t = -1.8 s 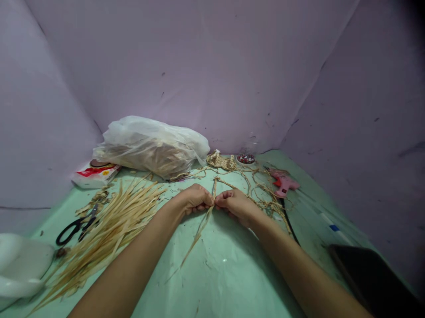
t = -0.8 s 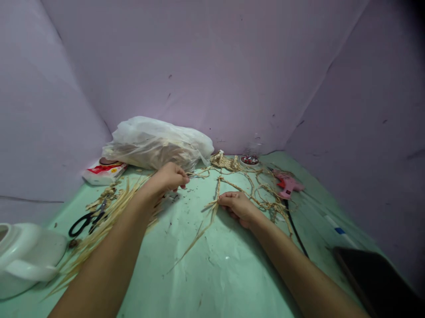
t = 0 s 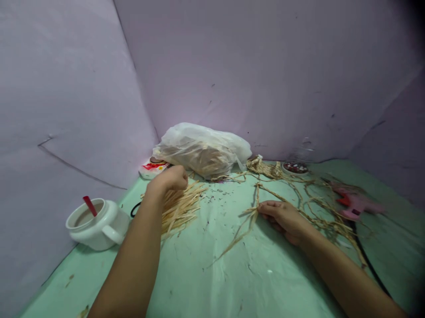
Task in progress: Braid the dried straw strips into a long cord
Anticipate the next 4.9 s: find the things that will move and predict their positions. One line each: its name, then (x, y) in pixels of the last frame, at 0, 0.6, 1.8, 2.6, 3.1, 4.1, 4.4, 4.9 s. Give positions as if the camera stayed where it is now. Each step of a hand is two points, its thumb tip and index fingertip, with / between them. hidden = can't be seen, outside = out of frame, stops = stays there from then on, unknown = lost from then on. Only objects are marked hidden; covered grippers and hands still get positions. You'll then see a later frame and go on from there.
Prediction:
thin dried straw strip: hidden hidden (216, 216) (226, 207) (224, 207) (231, 212) stops
left hand: (180, 188)/(184, 190) (193, 179)/(195, 180) (198, 177)/(195, 181) (206, 178)/(202, 183) (205, 182)/(204, 183) (194, 203)/(193, 207) (203, 203)/(200, 205) (203, 183)/(199, 185)

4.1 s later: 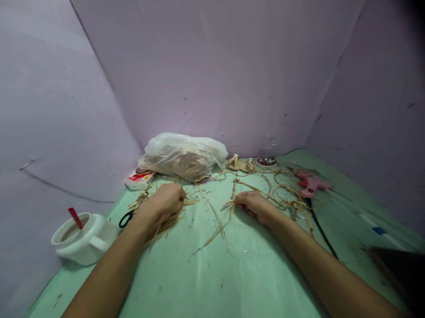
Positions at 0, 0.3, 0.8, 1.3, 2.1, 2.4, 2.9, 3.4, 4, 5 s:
long dried straw strip: hidden hidden (167, 209) (159, 209) (165, 259) (166, 256) (174, 255) (182, 254) (178, 254) (220, 266)
left hand: (177, 204)/(177, 208) (187, 203)/(185, 206) (184, 185)/(180, 188) (181, 185)/(177, 187) (186, 215)/(189, 217) (187, 217)/(189, 217) (174, 199)/(176, 199) (192, 204)/(194, 206) (198, 211)/(199, 214) (245, 215)/(244, 218)

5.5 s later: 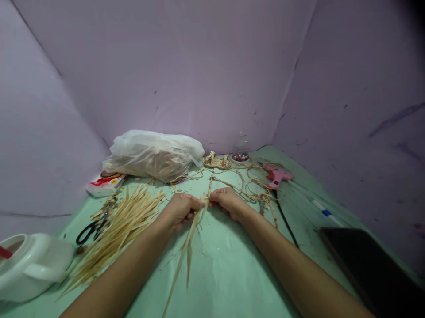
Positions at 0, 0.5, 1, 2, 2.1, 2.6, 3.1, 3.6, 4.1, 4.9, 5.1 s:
long dried straw strip: (182, 256) (236, 254) (242, 252) (158, 157) (171, 167) (216, 246) (219, 256) (218, 257) (222, 257) (223, 260) (226, 268)
left hand: (205, 206)/(201, 208) (209, 207)/(208, 212) (208, 201)/(203, 196) (142, 165)/(144, 163) (149, 182)/(154, 178) (222, 312)/(218, 309) (201, 190)/(196, 194) (199, 193)/(195, 197) (206, 212)/(205, 218) (208, 216)/(210, 217) (219, 233)/(215, 239)

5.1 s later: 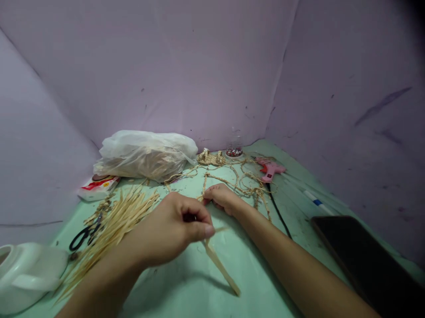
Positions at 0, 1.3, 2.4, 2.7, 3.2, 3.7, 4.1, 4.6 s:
long dried straw strip: (219, 263) (162, 269) (224, 250) (224, 249) (224, 246) (224, 246) (226, 249) (230, 247)

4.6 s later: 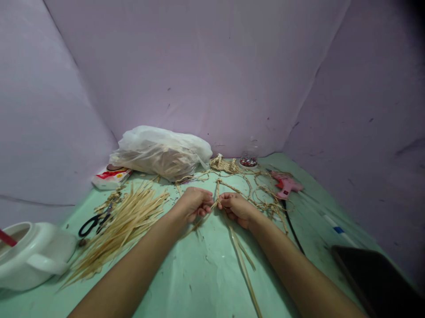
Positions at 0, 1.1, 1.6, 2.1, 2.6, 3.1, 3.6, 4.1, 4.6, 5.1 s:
long dried straw strip: (240, 261) (248, 266) (247, 267) (248, 269) (248, 272) (245, 264) (245, 263) (246, 267) stops
left hand: (212, 199)/(214, 197) (217, 207)/(212, 206) (218, 208)/(216, 207) (218, 207)/(213, 205) (214, 208)/(214, 206) (217, 205)/(214, 204) (217, 206)/(214, 206) (215, 209)/(212, 209) (222, 218)/(222, 218) (212, 199)/(211, 203)
right hand: (221, 206)/(221, 205) (222, 204)/(221, 207) (225, 205)/(226, 207) (223, 209)/(223, 214) (221, 211)/(220, 213) (225, 197)/(224, 199) (221, 203)/(220, 205) (219, 207)/(220, 207) stops

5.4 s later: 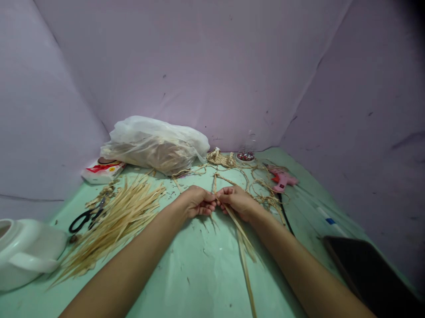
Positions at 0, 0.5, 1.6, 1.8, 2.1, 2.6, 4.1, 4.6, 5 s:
long dried straw strip: (244, 259) (242, 261) (232, 262) (232, 262) (232, 261) (231, 261) (232, 265) (230, 261) (230, 261)
left hand: (216, 201)/(217, 203) (214, 201)/(210, 200) (214, 200)/(210, 200) (215, 200)/(210, 199) (214, 199)/(210, 198) (215, 200)/(211, 199) (221, 214)/(219, 214) (213, 201)/(216, 203) (212, 203)/(211, 203)
right hand: (217, 201)/(217, 200) (219, 198)/(216, 201) (215, 204)/(218, 200) (215, 204)/(219, 201) (216, 202)/(217, 195) (224, 200)/(229, 205) (216, 201)/(216, 200) (214, 198)/(216, 200) (217, 201)/(214, 203)

